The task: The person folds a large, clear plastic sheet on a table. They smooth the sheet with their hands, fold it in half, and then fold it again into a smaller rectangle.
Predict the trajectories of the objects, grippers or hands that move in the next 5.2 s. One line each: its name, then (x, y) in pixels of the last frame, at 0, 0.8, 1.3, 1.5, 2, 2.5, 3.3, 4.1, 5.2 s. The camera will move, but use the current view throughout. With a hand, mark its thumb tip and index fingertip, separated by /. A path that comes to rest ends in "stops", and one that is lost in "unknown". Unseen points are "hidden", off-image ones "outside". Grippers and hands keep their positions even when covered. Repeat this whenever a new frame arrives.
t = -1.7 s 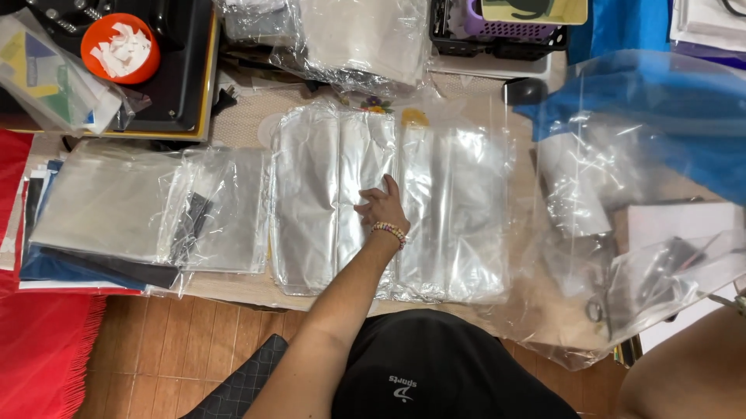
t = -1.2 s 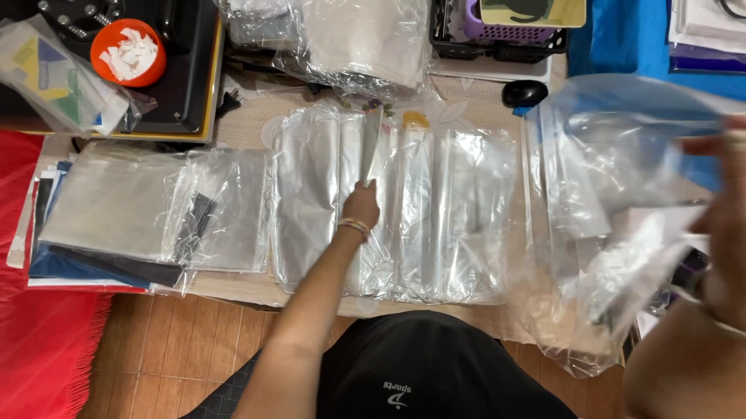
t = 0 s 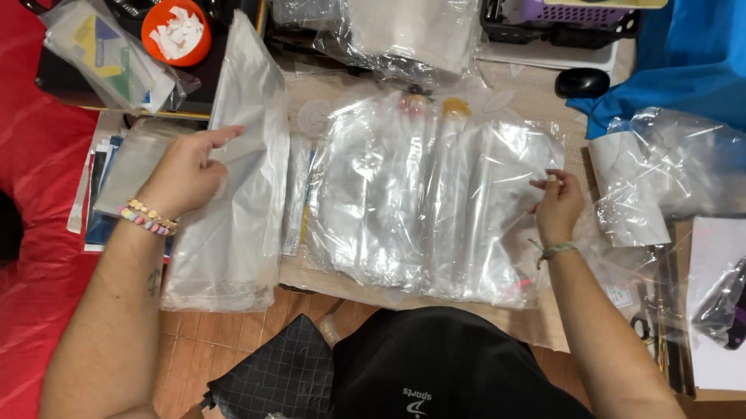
folded bundle of clear plastic sheets: (231, 183) (207, 193) (201, 207) (191, 216) (267, 194) (374, 195) stops
large clear plastic sheet: (441, 198) (438, 203) (436, 195) (431, 199) (467, 197) stops
left hand: (209, 172)/(233, 129) (172, 189)/(184, 146) (161, 207)/(170, 162) (150, 213)/(159, 167) (275, 209)/(280, 164) (415, 210)/(418, 191) (427, 208)/(427, 194) (399, 211)/(379, 180) (344, 182)/(319, 159)
right hand: (555, 179)/(549, 172) (565, 166)/(558, 154) (410, 233)/(416, 194) (382, 238)/(388, 202) (334, 198)/(318, 199) (376, 206)/(363, 210) (480, 258)/(500, 227) (498, 186)/(512, 161) (396, 206)/(405, 202)

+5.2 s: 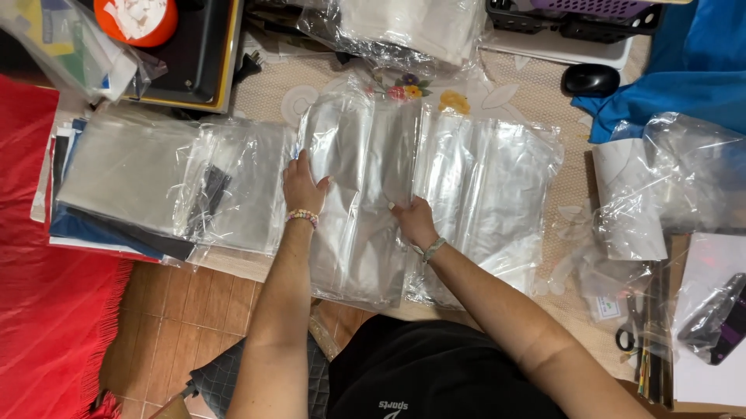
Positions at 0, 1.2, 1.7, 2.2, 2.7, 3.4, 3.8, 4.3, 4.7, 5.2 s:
folded bundle of clear plastic sheets: (358, 198) (429, 186) (400, 214) (389, 148) (350, 192) (367, 192) (363, 195) (359, 196) stops
left hand: (329, 177)/(302, 151) (343, 208)/(348, 203) (354, 220)/(350, 170) (321, 152)/(328, 152) (324, 168)/(319, 161) (339, 168)/(330, 160) (327, 177)/(318, 161) (314, 186)/(302, 170) (426, 229)/(432, 193) (424, 172)/(430, 184)
right hand: (383, 206)/(393, 201) (455, 216)/(453, 209) (438, 229)/(441, 218) (419, 195)/(414, 195) (379, 211)/(383, 220) (393, 208)/(403, 207) (390, 209)/(406, 207) (397, 209)/(417, 206) (500, 179)/(531, 154) (451, 239)/(441, 229)

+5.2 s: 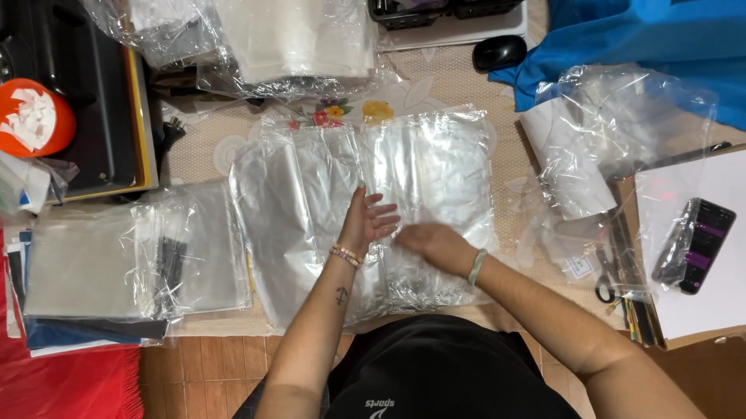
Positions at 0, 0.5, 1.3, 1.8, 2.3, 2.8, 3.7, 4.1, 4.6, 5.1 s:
large clear plastic sheet: (420, 212) (428, 217) (425, 219) (429, 222) (427, 227) (424, 224) (419, 228) (418, 226) (413, 222) (411, 227)
left hand: (365, 190)/(379, 197) (371, 218)/(351, 187) (377, 216)/(378, 197) (387, 214)/(385, 215) (378, 223)/(369, 229) (370, 225)/(372, 207) (381, 208)/(380, 196) (368, 224)/(364, 210) (353, 226)/(357, 215) (368, 175)/(371, 180)
right hand: (410, 247)/(398, 240) (452, 172)/(460, 146) (469, 139)/(466, 133) (404, 233)/(401, 223) (443, 181)/(458, 145) (455, 171)/(486, 141) (459, 171)/(458, 158) (431, 179)/(444, 147) (435, 176)/(451, 165) (423, 201)/(419, 189)

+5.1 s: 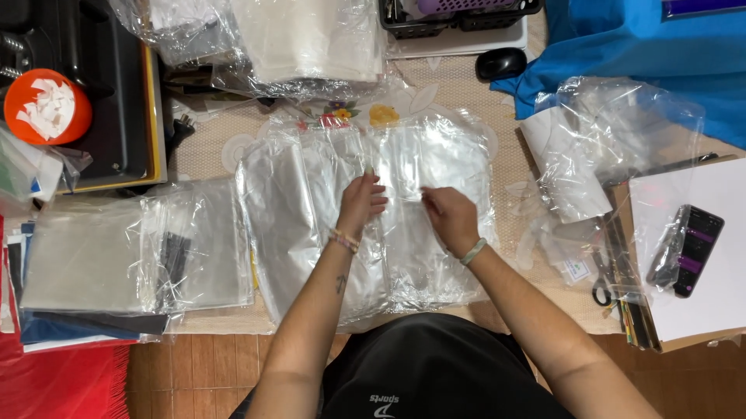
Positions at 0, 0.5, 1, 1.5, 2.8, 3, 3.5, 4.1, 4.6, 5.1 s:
left hand: (374, 173)/(376, 178) (379, 189)/(365, 176) (395, 192)/(398, 178) (395, 185)/(396, 188) (381, 195)/(388, 196) (376, 184)/(389, 202) (388, 212)/(385, 210) (369, 208)/(364, 210) (365, 213)/(361, 215) (366, 202)/(368, 201)
right hand: (426, 200)/(422, 188) (446, 168)/(465, 132) (447, 166)/(467, 151) (427, 203)/(429, 201) (445, 191)/(471, 153) (425, 215)/(413, 197) (410, 219)/(409, 216) (437, 180)/(464, 144) (457, 175)/(490, 149) (403, 233)/(393, 230)

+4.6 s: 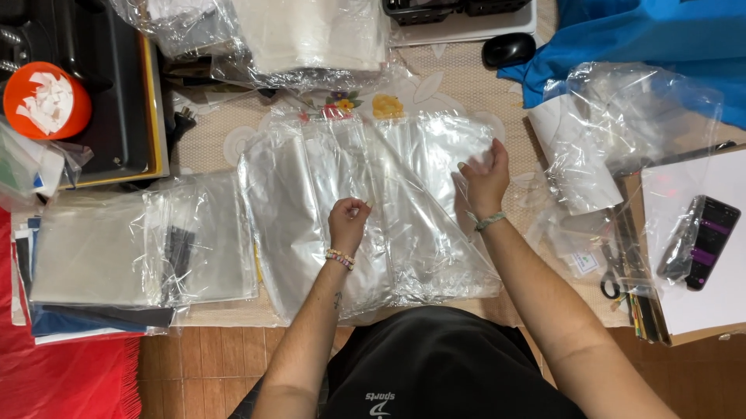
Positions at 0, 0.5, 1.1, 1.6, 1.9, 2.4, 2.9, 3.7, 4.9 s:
left hand: (369, 206)/(365, 208) (371, 196)/(372, 195) (367, 218)/(359, 203) (364, 223)/(351, 197) (365, 196)/(367, 206) (373, 212)/(367, 208) (362, 219)/(358, 212) (361, 203)/(354, 193) (359, 224)/(354, 216)
right hand: (463, 167)/(498, 140) (408, 227)/(398, 224) (451, 174)/(472, 138) (458, 173)/(494, 143) (423, 210)/(413, 199) (440, 172)/(465, 139) (443, 171)/(476, 133) (434, 195)/(437, 189) (456, 168)/(461, 156)

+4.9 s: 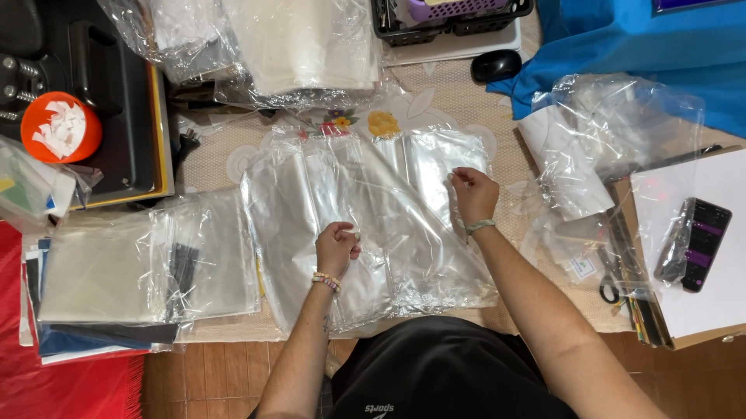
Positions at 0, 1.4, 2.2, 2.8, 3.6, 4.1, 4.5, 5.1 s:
left hand: (358, 236)/(353, 227) (390, 188)/(382, 189) (380, 209)/(379, 201) (366, 224)/(362, 213) (378, 213)/(378, 210) (368, 217)/(368, 213) (364, 220)/(364, 211) (376, 202)/(373, 191)
right hand: (450, 178)/(455, 167) (440, 198)/(444, 189) (404, 228)/(403, 222) (454, 183)/(480, 157) (398, 236)/(393, 234) (473, 256)/(473, 263) (493, 236)/(496, 230) (479, 293)/(482, 273)

